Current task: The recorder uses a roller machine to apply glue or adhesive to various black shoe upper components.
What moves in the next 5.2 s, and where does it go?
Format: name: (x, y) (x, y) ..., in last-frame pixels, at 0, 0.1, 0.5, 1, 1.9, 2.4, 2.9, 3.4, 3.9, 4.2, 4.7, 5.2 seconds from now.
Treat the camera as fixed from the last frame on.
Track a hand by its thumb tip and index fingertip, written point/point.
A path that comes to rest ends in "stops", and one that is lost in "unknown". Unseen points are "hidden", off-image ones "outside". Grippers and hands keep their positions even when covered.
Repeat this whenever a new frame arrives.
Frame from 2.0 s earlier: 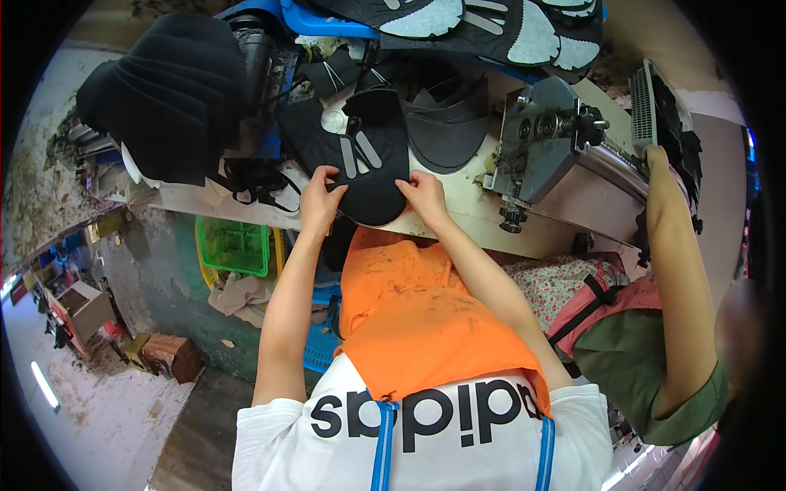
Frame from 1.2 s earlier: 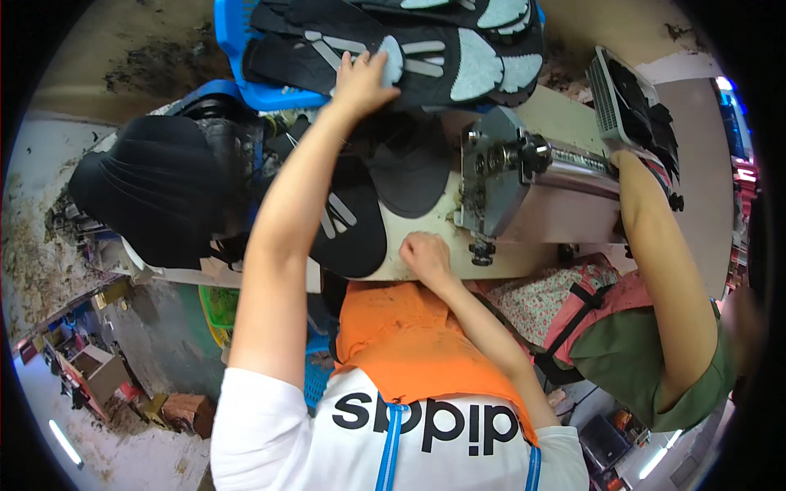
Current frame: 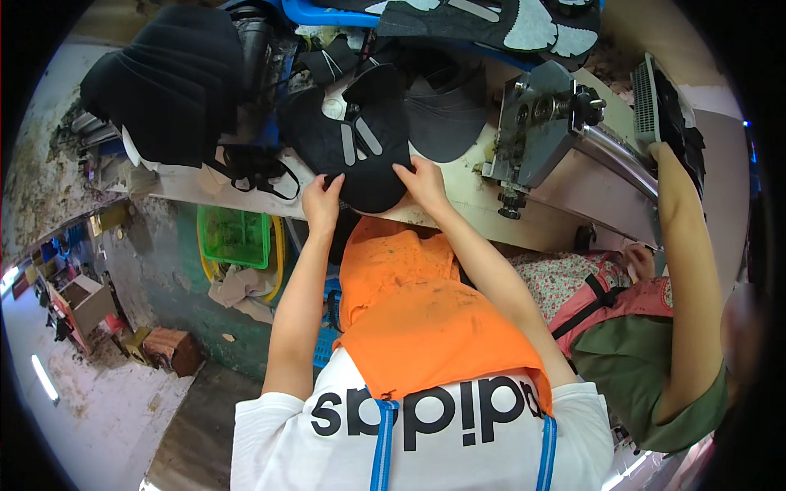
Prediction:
black shoe upper with grey stripes: hidden hidden hidden outside (366, 135) (368, 136) (368, 136) (368, 136) hidden hidden hidden hidden
black toe cap piece: (442, 135) (442, 135) (442, 135) (442, 135) (436, 132) (370, 194) (368, 186) (368, 196) hidden hidden hidden hidden
black shoe upper with grey stripes: hidden hidden hidden hidden hidden hidden hidden outside (361, 102) (352, 140) (363, 136) (363, 136)
black toe cap piece: hidden hidden hidden hidden hidden (451, 127) (451, 127) (451, 127) (451, 127) (451, 127) (397, 209) (364, 186)
left hand: (341, 175)/(334, 182) (340, 173)/(329, 187) (335, 170)/(317, 170) outside (364, 217)/(364, 197) (336, 181)/(333, 188) (336, 167)/(314, 169) outside (299, 112)/(325, 112) (374, 227)/(387, 201) (377, 235)/(381, 215) (336, 179)/(324, 165)
right hand: (395, 165)/(406, 170) (395, 164)/(408, 169) (400, 158)/(412, 149) (409, 178)/(411, 176) (449, 147)/(447, 136) (394, 176)/(404, 181) (403, 169)/(416, 158) (402, 189)/(404, 184) (420, 149)/(427, 123) (433, 143)/(431, 130) (415, 191)/(418, 191) (392, 178)/(407, 184)

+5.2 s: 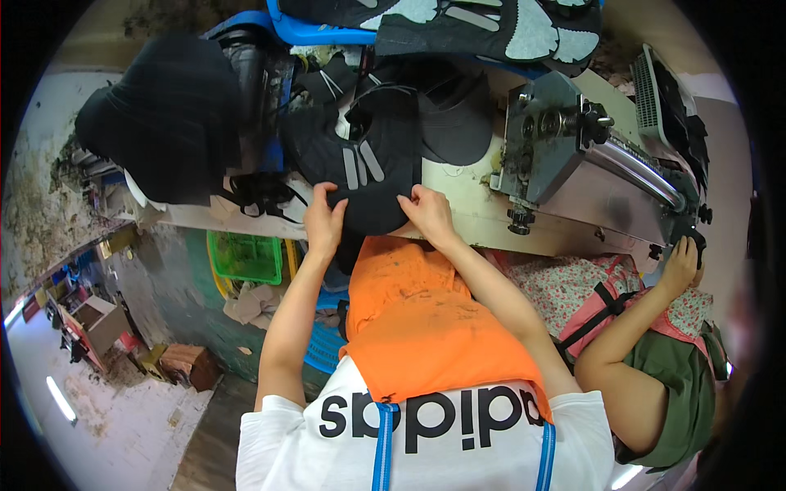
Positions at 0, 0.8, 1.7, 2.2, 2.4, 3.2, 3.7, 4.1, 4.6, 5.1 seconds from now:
black shoe upper with grey stripes: (472, 15) (476, 5) (384, 83) (355, 151) (355, 151) (355, 151) (355, 151) (355, 151) hidden hidden
black toe cap piece: (456, 137) (456, 137) (456, 168) (390, 211) (373, 207) (382, 215) (382, 215) (382, 215) (382, 215) hidden
black shoe upper with grey stripes: hidden hidden hidden hidden hidden outside outside outside (358, 161) (361, 158)
black toe cap piece: hidden hidden hidden (456, 136) (456, 136) (456, 136) (456, 136) (445, 142) (433, 191) (394, 215)
left hand: (345, 202)/(332, 189) (496, 56)/(504, 35) (372, 172)/(393, 170) (361, 216)/(357, 202) (340, 193)/(330, 181) (510, 8)/outside outside (361, 29)/(382, 0) (377, 237)/(366, 206) (364, 211)/(358, 198)
right hand: (400, 198)/(415, 203) (438, 150)/(445, 128) (465, 182)/(461, 166) (411, 193)/(412, 190) (396, 188)/(408, 191) (431, 157)/(454, 123) (435, 153)/(457, 124) (456, 153)/(464, 126) (452, 198)/(445, 183) (418, 191)/(417, 191)

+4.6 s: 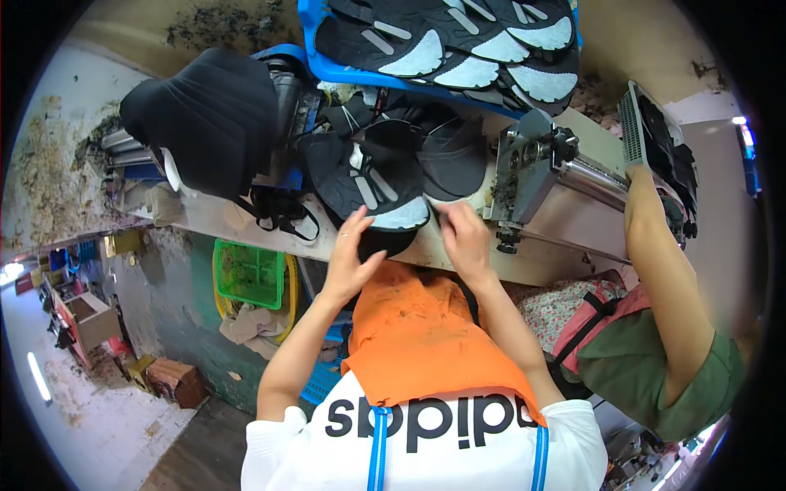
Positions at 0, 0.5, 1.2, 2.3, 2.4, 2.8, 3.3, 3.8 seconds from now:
black toe cap piece: (435, 209) (399, 233) (387, 231) (423, 203) (423, 203) hidden hidden hidden
black shoe upper with grey stripes: (464, 22) (464, 22) hidden outside (414, 58) (369, 183) (379, 178) (379, 178)
black toe cap piece: hidden (458, 175) (458, 175) (458, 175) (458, 179) (425, 257) (383, 229) (381, 234)
left hand: (382, 252)/(374, 223) (370, 232)/(366, 219) (355, 219)/(336, 206) (437, 35)/(477, 24) (391, 166)/(410, 153) (409, 290)/(407, 248) (356, 220)/(346, 201) (422, 80)/(421, 53)
right hand: (452, 219)/(446, 206) (421, 216)/(420, 217) (419, 219)/(431, 225) (444, 190)/(456, 169) (448, 185)/(453, 171) (430, 247)/(425, 238) (408, 208)/(423, 214) (436, 197)/(449, 169)

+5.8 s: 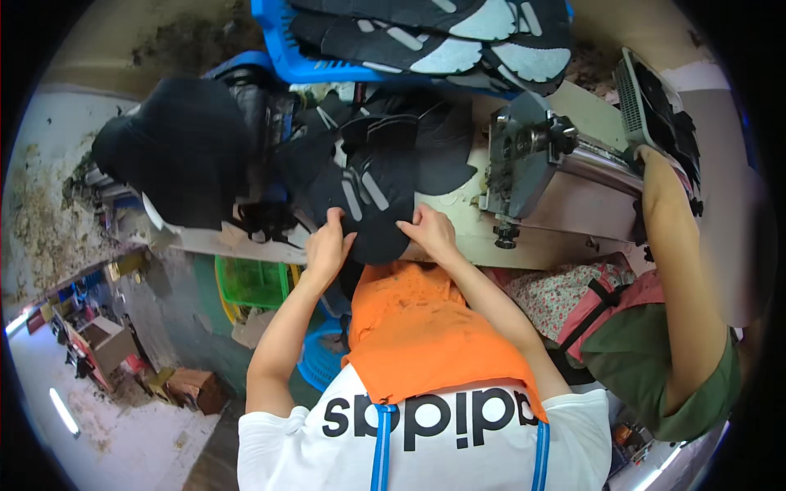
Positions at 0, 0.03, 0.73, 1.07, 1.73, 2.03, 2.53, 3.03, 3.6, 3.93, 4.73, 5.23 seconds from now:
black shoe upper with grey stripes: hidden hidden outside outside (387, 29) (360, 181) (361, 187) (361, 187) (361, 187) hidden hidden hidden
black toe cap piece: (442, 172) (442, 172) (442, 172) (442, 172) (445, 177) (440, 222) (373, 237) (370, 240) (370, 240) hidden hidden hidden
black shoe upper with grey stripes: (395, 37) (395, 37) (395, 37) (395, 37) (395, 37) (395, 37) (395, 37) (395, 37) (392, 40) (356, 189) (364, 191) (364, 191)
black toe cap piece: hidden hidden hidden hidden hidden (440, 163) (440, 163) (440, 163) (450, 159) (434, 217) (380, 238) (397, 232)
left hand: (347, 234)/(332, 212) (344, 234)/(329, 213) (423, 35)/(450, 17) (436, 34)/(464, 17) (356, 109)/(384, 90) (351, 265)/(359, 237) (341, 227)/(333, 215) (339, 183)/(325, 165) (362, 95)/(401, 72) (365, 279)/(376, 239) (353, 231)/(341, 218) (484, 74)/(466, 25)
right hand: (404, 221)/(421, 225) (406, 219)/(424, 224) (420, 184)/(429, 158) (432, 202)/(433, 185) (437, 207)/(439, 200) (452, 225)/(451, 216) (396, 224)/(404, 227) (418, 215)/(432, 223) (424, 185)/(425, 175) (444, 223)/(446, 215) (408, 227)/(420, 230) (419, 177)/(422, 153)

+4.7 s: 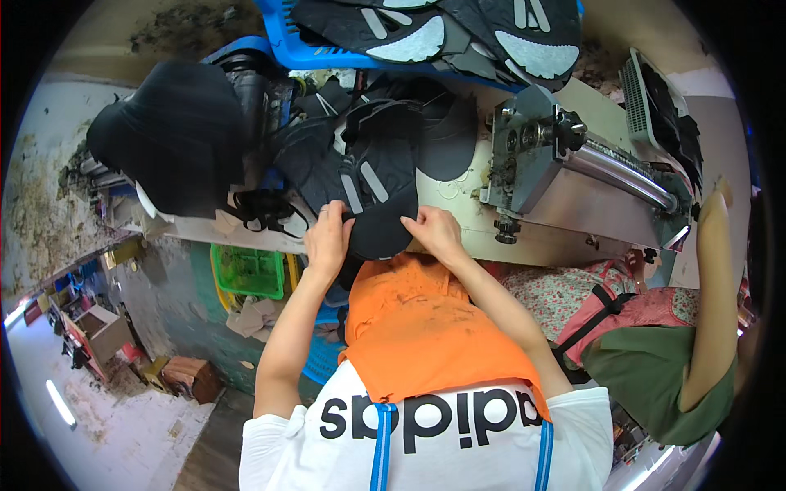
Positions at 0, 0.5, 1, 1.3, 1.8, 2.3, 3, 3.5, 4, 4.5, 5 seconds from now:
black toe cap piece: (379, 233) (399, 229) (399, 229) (399, 229) hidden hidden hidden hidden hidden hidden hidden
black shoe upper with grey stripes: (529, 12) (529, 12) (525, 21) (476, 59) (347, 191) (350, 191) (350, 191) (350, 191) hidden hidden hidden
black toe cap piece: (446, 153) (446, 153) (436, 165) (436, 203) (428, 260) (367, 233) (368, 236) (368, 236) hidden hidden hidden
black shoe upper with grey stripes: outside outside outside hidden hidden hidden outside (330, 74) (338, 193) (345, 194) (345, 194)
black toe cap piece: hidden hidden hidden (436, 148) (436, 148) (436, 148) (436, 148) (437, 161) (412, 270) (354, 248) (387, 233)
left hand: (352, 222)/(340, 209) (493, 66)/(477, 14) (514, 65)/(536, 52) outside (382, 267)/(381, 245) (339, 226)/(327, 209) (393, 18)/outside (326, 144)/(347, 123) (379, 287)/(368, 223) (332, 227)/(319, 212) (403, 126)/(390, 95)
right hand: (408, 220)/(420, 223) (421, 169)/(425, 144) (435, 170)/(435, 159) (441, 208)/(445, 195) (436, 261)/(431, 251) (392, 206)/(409, 209) (421, 180)/(423, 163) (431, 171)/(434, 163) (419, 238)/(420, 230) (389, 212)/(407, 215) (420, 163)/(434, 137)

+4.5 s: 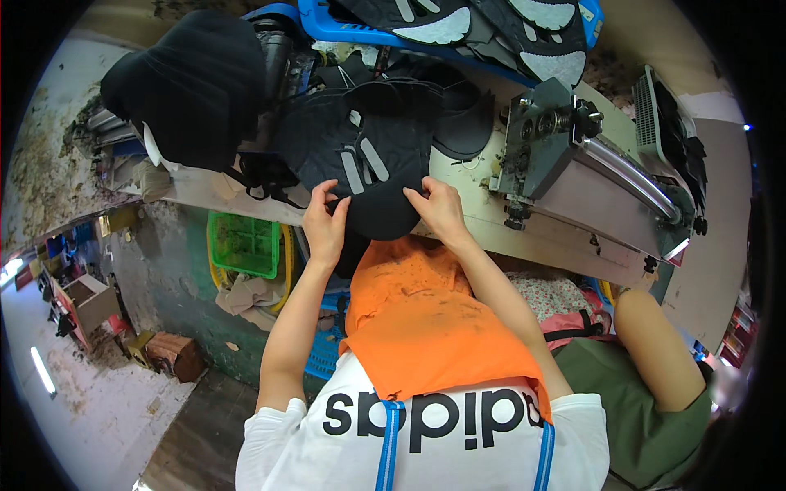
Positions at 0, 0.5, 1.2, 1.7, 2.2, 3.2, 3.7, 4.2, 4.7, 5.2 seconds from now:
black toe cap piece: (381, 211) (424, 193) (424, 193) hidden hidden hidden hidden hidden hidden hidden
black shoe upper with grey stripes: (411, 9) (411, 9) (364, 103) (373, 151) (377, 156) (377, 156) (377, 156) (377, 156) hidden hidden
black toe cap piece: (463, 133) (463, 133) (467, 137) (431, 216) (386, 212) (385, 206) (419, 205) (419, 205) hidden hidden
black shoe upper with grey stripes: outside outside outside outside outside outside outside outside (367, 154) (364, 154)
black toe cap piece: hidden hidden hidden (466, 135) (466, 135) (466, 135) (466, 135) (466, 135) (458, 143) (381, 213)
left hand: (346, 200)/(334, 183) (435, 103)/(427, 70) (377, 187)/(395, 157) (393, 246)/(389, 218) (353, 204)/(342, 183) (347, 201)/(327, 204) (536, 48)/(551, 22) outside (400, 245)/(393, 207) (349, 210)/(340, 193)
right hand: (408, 191)/(425, 196) (441, 148)/(458, 123) (466, 141)/(472, 133) (437, 203)/(434, 185) (412, 188)/(420, 186) (416, 185)/(432, 179) (421, 190)/(427, 177) (448, 151)/(455, 136) (456, 155)/(456, 147) (410, 191)/(428, 197)

